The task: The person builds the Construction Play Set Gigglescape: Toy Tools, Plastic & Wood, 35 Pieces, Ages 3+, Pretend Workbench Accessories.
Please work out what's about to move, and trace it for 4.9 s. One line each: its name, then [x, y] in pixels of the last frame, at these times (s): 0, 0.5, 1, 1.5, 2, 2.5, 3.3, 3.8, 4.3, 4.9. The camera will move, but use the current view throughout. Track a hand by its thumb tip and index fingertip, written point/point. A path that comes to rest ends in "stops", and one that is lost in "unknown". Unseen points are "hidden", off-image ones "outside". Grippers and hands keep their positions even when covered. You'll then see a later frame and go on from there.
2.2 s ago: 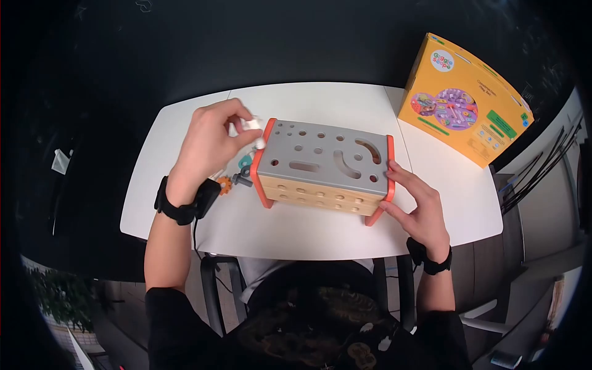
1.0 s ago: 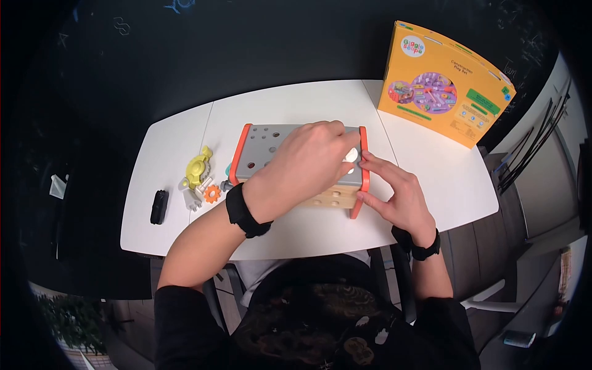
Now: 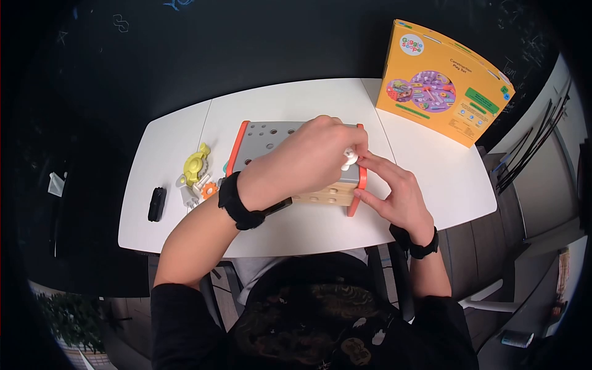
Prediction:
left hand: [348, 152]/[355, 150] [344, 151]/[350, 152] [351, 150]/[348, 144] [350, 157]/[355, 155] [354, 165]/[357, 157] [351, 159]/[349, 151] [347, 159]/[349, 160] [348, 156]/[341, 153] [350, 151]/[352, 151] [341, 164]/[345, 165]

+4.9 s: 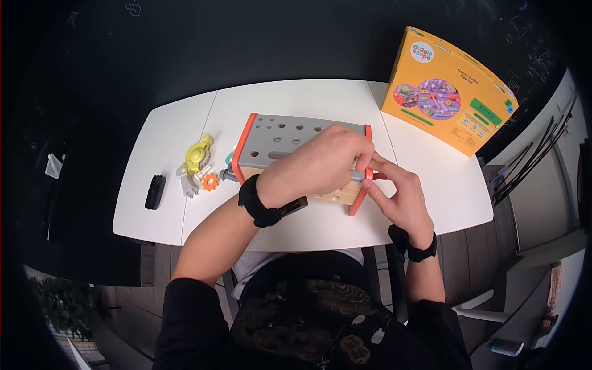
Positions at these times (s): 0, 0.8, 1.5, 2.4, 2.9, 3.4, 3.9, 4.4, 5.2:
left hand: [350, 161]/[354, 163] [344, 156]/[358, 161] [353, 162]/[360, 162] [353, 161]/[361, 165] [357, 163]/[361, 163] [352, 156]/[346, 153] [355, 150]/[353, 152] [351, 166]/[359, 162] [339, 169]/[350, 162]

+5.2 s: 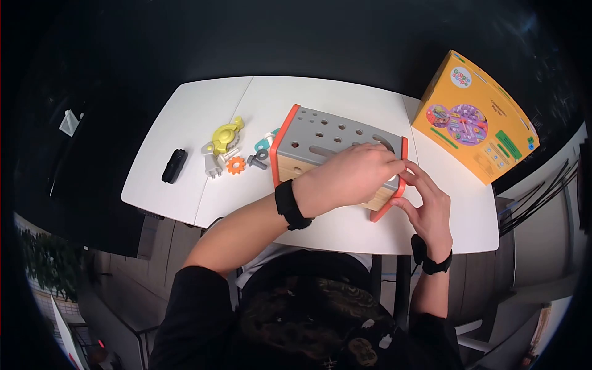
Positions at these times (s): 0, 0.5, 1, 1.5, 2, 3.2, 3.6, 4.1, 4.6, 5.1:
wooden toy workbench with orange ends: [339, 159] [348, 153] [349, 153] [350, 154] [351, 154] [366, 161] [373, 165] [369, 164] [355, 177] [351, 176]
white toy bolt: [391, 177] [394, 170] [394, 170] [394, 170] [394, 170] [414, 173] [423, 169] [403, 120] [384, 131] [367, 141]
grey toy bolt: [257, 163] [256, 164] [254, 166] [304, 188] [352, 191] [382, 193] [396, 194] [397, 148] [365, 134] [353, 140]
left hand: [377, 174]/[389, 170] [284, 126]/[284, 118] [245, 166]/[252, 157] [293, 199]/[297, 184] [348, 204]/[349, 191] [312, 199]/[330, 166] [315, 197]/[342, 189] [311, 198]/[325, 170] [291, 159]/[297, 147] [284, 157]/[294, 159]
right hand: [389, 200]/[403, 173] [393, 197]/[408, 172] [393, 199]/[407, 170] [391, 203]/[407, 175] [391, 201]/[406, 175] [416, 196]/[426, 163] [410, 206]/[411, 193] [425, 176]/[423, 158] [419, 154]/[424, 133] [410, 138]/[406, 137]

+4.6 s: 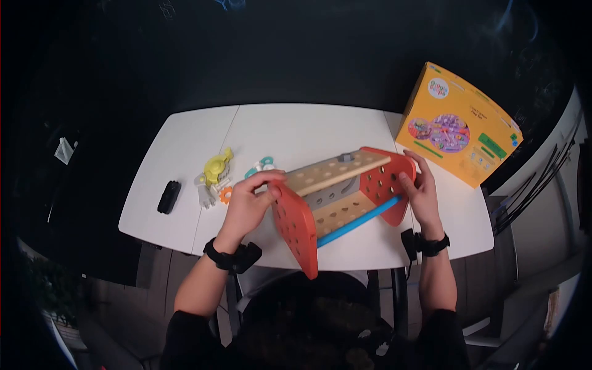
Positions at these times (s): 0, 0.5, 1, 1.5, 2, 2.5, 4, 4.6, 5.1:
white toy bolt: [365, 152] [349, 163] [340, 165] [336, 172] stops
grey toy bolt: [346, 158] [336, 164] [332, 174] [327, 182] [326, 183] hidden [326, 182] stops
grey toy nut: [252, 183] [252, 183] [252, 183] [253, 183] [250, 185] [301, 164] [332, 184] stops
left hand: [279, 187]/[284, 175] [272, 186]/[282, 186] [271, 202]/[271, 202] [251, 189]/[252, 182] [247, 188]/[250, 183] [301, 169]/[301, 158] [322, 175]/[313, 176] stops
right hand: [401, 170]/[404, 149] [391, 155]/[388, 155] [370, 135]/[370, 134] [355, 134]/[354, 133] [356, 143]/[355, 131] [326, 174]/[321, 152] [336, 180]/[342, 184] [335, 178]/[334, 187] [332, 180]/[336, 189]

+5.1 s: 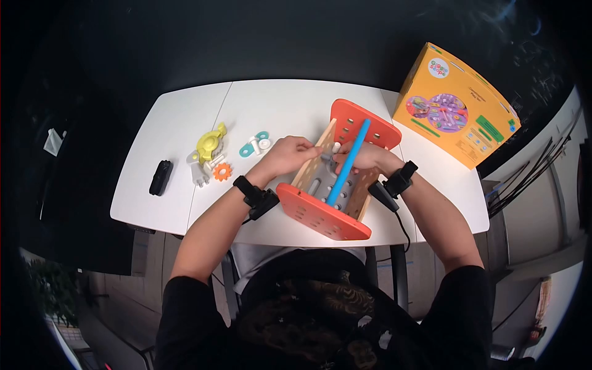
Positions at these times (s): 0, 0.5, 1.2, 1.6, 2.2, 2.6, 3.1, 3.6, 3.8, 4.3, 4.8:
right hand: [332, 155]/[336, 164] [334, 159]/[337, 164] [338, 152]/[341, 155] [337, 158]/[343, 153] [337, 161]/[340, 156] [337, 157]/[339, 156] [338, 159]/[339, 160] [335, 157]/[339, 158] [337, 154]/[340, 156] [337, 154]/[340, 164] [336, 152]/[340, 162]

